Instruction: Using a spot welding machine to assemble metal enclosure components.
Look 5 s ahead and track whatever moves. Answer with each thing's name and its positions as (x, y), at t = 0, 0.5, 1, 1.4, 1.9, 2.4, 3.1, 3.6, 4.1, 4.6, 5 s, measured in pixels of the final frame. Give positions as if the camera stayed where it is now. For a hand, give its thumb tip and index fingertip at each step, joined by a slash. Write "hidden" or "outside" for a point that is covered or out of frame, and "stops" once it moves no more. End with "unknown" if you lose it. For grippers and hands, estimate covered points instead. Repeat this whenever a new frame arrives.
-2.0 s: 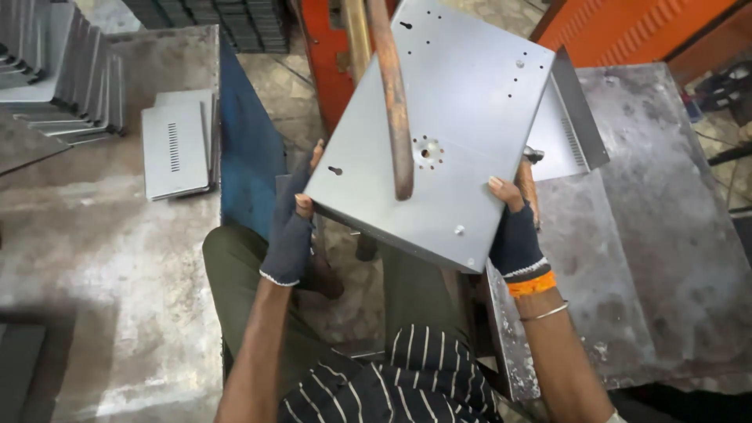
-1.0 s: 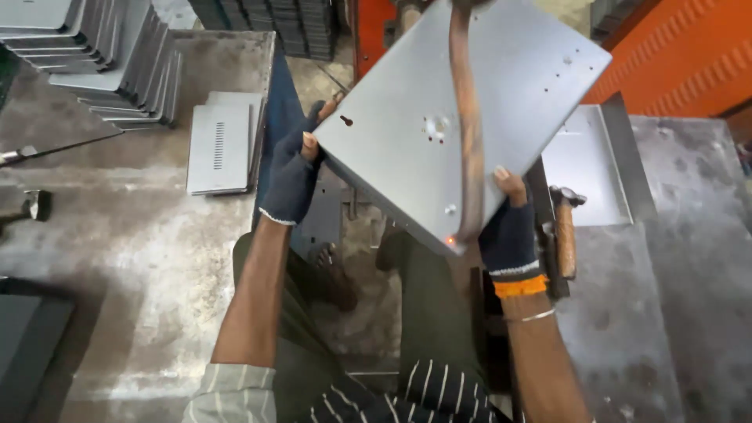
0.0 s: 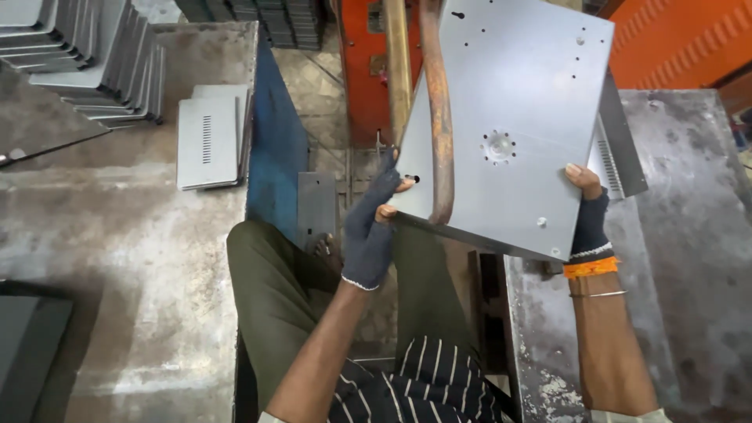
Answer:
gray metal enclosure with vented ends: (503, 135) (506, 126) (497, 109) (502, 104) (484, 108) (454, 112) (393, 105) (476, 148) (450, 175) (428, 192) (424, 191)
ball-peen hammer with wooden handle: (560, 212) (560, 212) (560, 212) (560, 212) (560, 212) (560, 212) (560, 212) (560, 212) (560, 212) (575, 215) (529, 324)
left hand: (391, 201)/(405, 179) (385, 203)/(402, 184) (400, 202)/(400, 173) (426, 221)/(419, 182) (407, 221)/(372, 166) (357, 210)/(337, 173) (289, 187)/(279, 159) (405, 213)/(365, 172) (385, 248)/(358, 193) (387, 254)/(352, 205) (390, 258)/(352, 216)
right hand: (578, 171)/(565, 168) (574, 168)/(546, 160) (574, 139)/(551, 137) (581, 126)/(556, 128) (566, 138)/(547, 138) (524, 151)/(504, 147) (468, 147)/(451, 140) (501, 188)/(493, 173) (490, 207)/(497, 188) (558, 221)/(569, 216) (498, 283)/(510, 283)

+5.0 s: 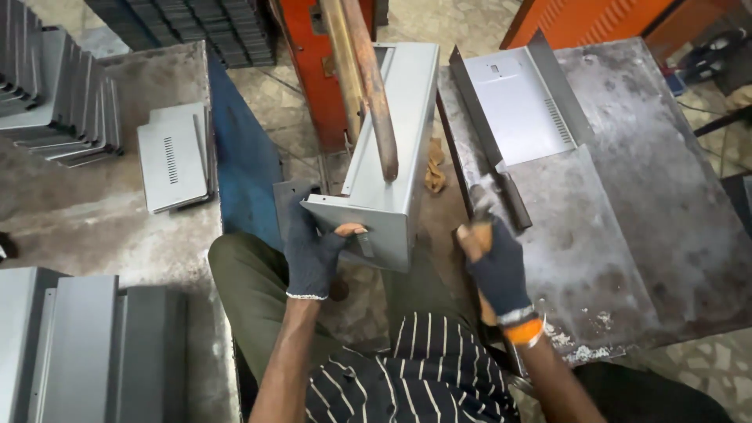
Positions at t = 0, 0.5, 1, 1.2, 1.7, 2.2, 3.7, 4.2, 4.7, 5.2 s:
gray metal enclosure with vented ends: (382, 159) (389, 160) (387, 168) (388, 166) (396, 162) (404, 146) (482, 135) (483, 131) (476, 117) (469, 102)
ball-peen hammer with wooden handle: (484, 247) (461, 301) (449, 266) (458, 260) (471, 271) (517, 145) (497, 166) stops
left hand: (362, 226)/(321, 193) (367, 229)/(326, 195) (363, 229)/(329, 203) (366, 230)/(332, 203) (371, 222)/(330, 190) (293, 174)/(296, 148) (382, 195)/(361, 135) (381, 200)/(362, 142) (376, 173)/(352, 118) (300, 132)/(349, 116)
right hand: (465, 231)/(477, 231) (437, 286)/(441, 259) (454, 246)/(447, 234) (462, 245)/(462, 229) (473, 237)/(466, 235) (519, 145)/(527, 136) (434, 109)/(461, 125) (430, 112)/(459, 130) (422, 88)/(454, 109) (414, 87)/(447, 101)

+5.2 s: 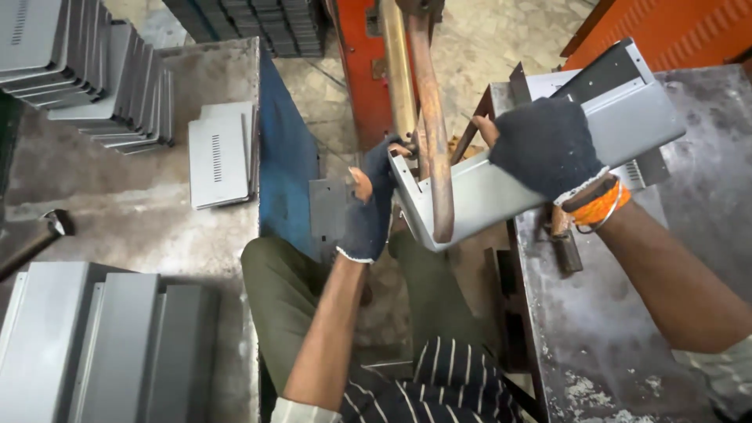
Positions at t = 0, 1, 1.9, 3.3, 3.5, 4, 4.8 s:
gray metal enclosure with vented ends: (538, 150) (424, 314) (455, 277) (477, 248) (487, 248) (377, 296) (307, 202)
ball-peen hammer with wooden handle: (560, 219) (560, 219) (563, 189) outside outside (588, 206) (571, 187)
left hand: (350, 167)/(401, 148) (305, 255)/(338, 233) (357, 261)/(362, 274) (387, 269)/(390, 288) (394, 269)/(394, 298) (396, 261)/(386, 282) (381, 175)/(357, 183)
right hand: (476, 126)/(510, 143) (501, 254)/(506, 277) (547, 201)/(577, 193) (460, 422)/(474, 410) (475, 420)/(490, 395) (570, 210)/(596, 207) (437, 253)/(448, 181)

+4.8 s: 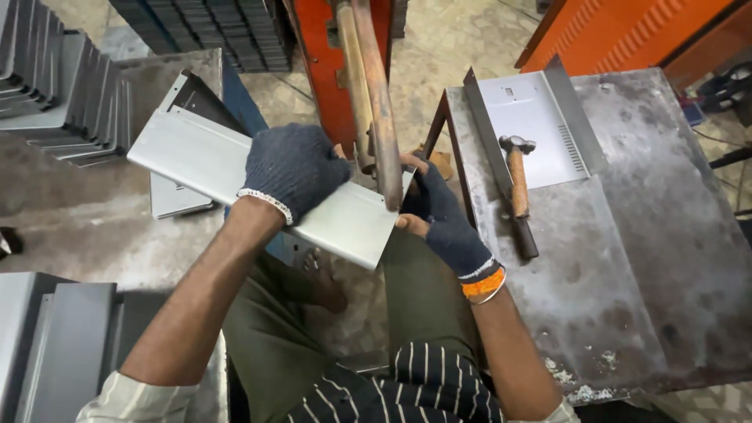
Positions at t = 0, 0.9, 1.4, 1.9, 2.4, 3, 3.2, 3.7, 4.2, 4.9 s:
gray metal enclosure with vented ends: (270, 182) (280, 160) (288, 148) (295, 144) (312, 146) (436, 325) (573, 346) (684, 226) (648, 233) (648, 233)
left hand: (340, 156)/(318, 166) (354, 143)/(332, 155) (358, 126)/(339, 135) (376, 126)/(347, 126) (367, 138)/(350, 139) (547, 297)/(506, 322) (687, 383)/(639, 382) (598, 265)/(599, 244) (497, 257)/(500, 236) (111, 281)/(27, 278)
right hand: (393, 222)/(401, 158) (403, 207)/(411, 159) (418, 165)/(411, 133) (420, 156)/(416, 129) (421, 168)/(419, 145) (589, 227)/(575, 272) outside (623, 235)/(637, 224) (510, 233)/(514, 229) (296, 253)/(288, 245)

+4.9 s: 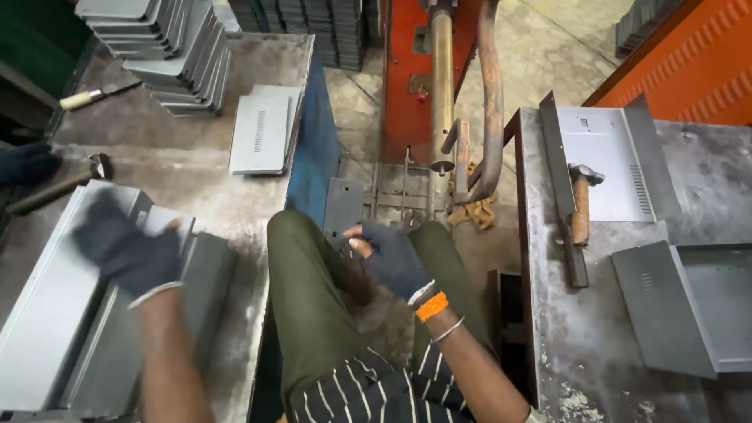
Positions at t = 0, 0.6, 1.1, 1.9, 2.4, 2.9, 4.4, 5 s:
gray folded sheet-metal enclosure body: (65, 294) (131, 272) (243, 184) (328, 79) (701, 146) (572, 171) (548, 163) (548, 174)
small vented metal end plate: (260, 134) (260, 134) (260, 134) (260, 134) (260, 134) (260, 134) (285, 91) (382, 244)
left hand: (181, 228)/(118, 207) (207, 241)/(137, 225) (299, 223)/(297, 185) (337, 160)/(259, 81) (574, 257)/(561, 224) (496, 264)/(500, 250) (223, 117)/(231, 107) (393, 245)/(404, 244)
right hand: (356, 240)/(351, 231) (347, 247)/(343, 236) (299, 218)/(277, 161) (342, 166)/(450, 85) (602, 245)/(633, 212) (516, 251)/(505, 234) (491, 313)/(511, 291) (495, 260)/(496, 238)

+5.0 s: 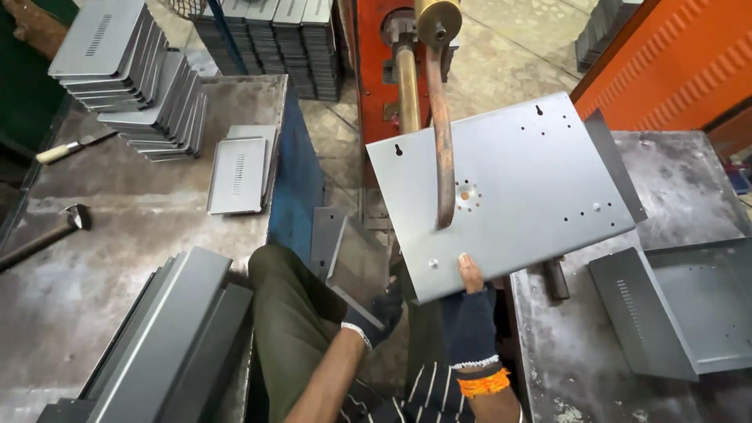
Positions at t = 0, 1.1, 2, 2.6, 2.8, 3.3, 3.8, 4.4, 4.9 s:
gray folded sheet-metal enclosure body: (499, 194) (490, 193) (502, 138) (503, 135) (509, 135) (481, 160) (483, 175) (501, 156) (500, 152)
small vented metal end plate: (358, 270) (380, 229) (403, 164) (402, 161) (404, 155) (430, 202) (458, 255) (476, 231) (474, 225)
left hand: (370, 270)/(381, 268) (369, 228)/(394, 230) (435, 257)/(387, 175) (435, 250)/(391, 168) (436, 256)/(392, 173) (369, 221)/(346, 191) (381, 222)/(396, 203) (399, 218)/(411, 204) (397, 212)/(412, 192)
right hand: (463, 278)/(463, 257) (447, 282)/(460, 256) (476, 209)/(468, 201) (480, 204)/(468, 193) (480, 210)/(470, 195) (492, 242)/(481, 230) (548, 238)/(537, 231) (561, 223)/(551, 216) (564, 216)/(550, 217)

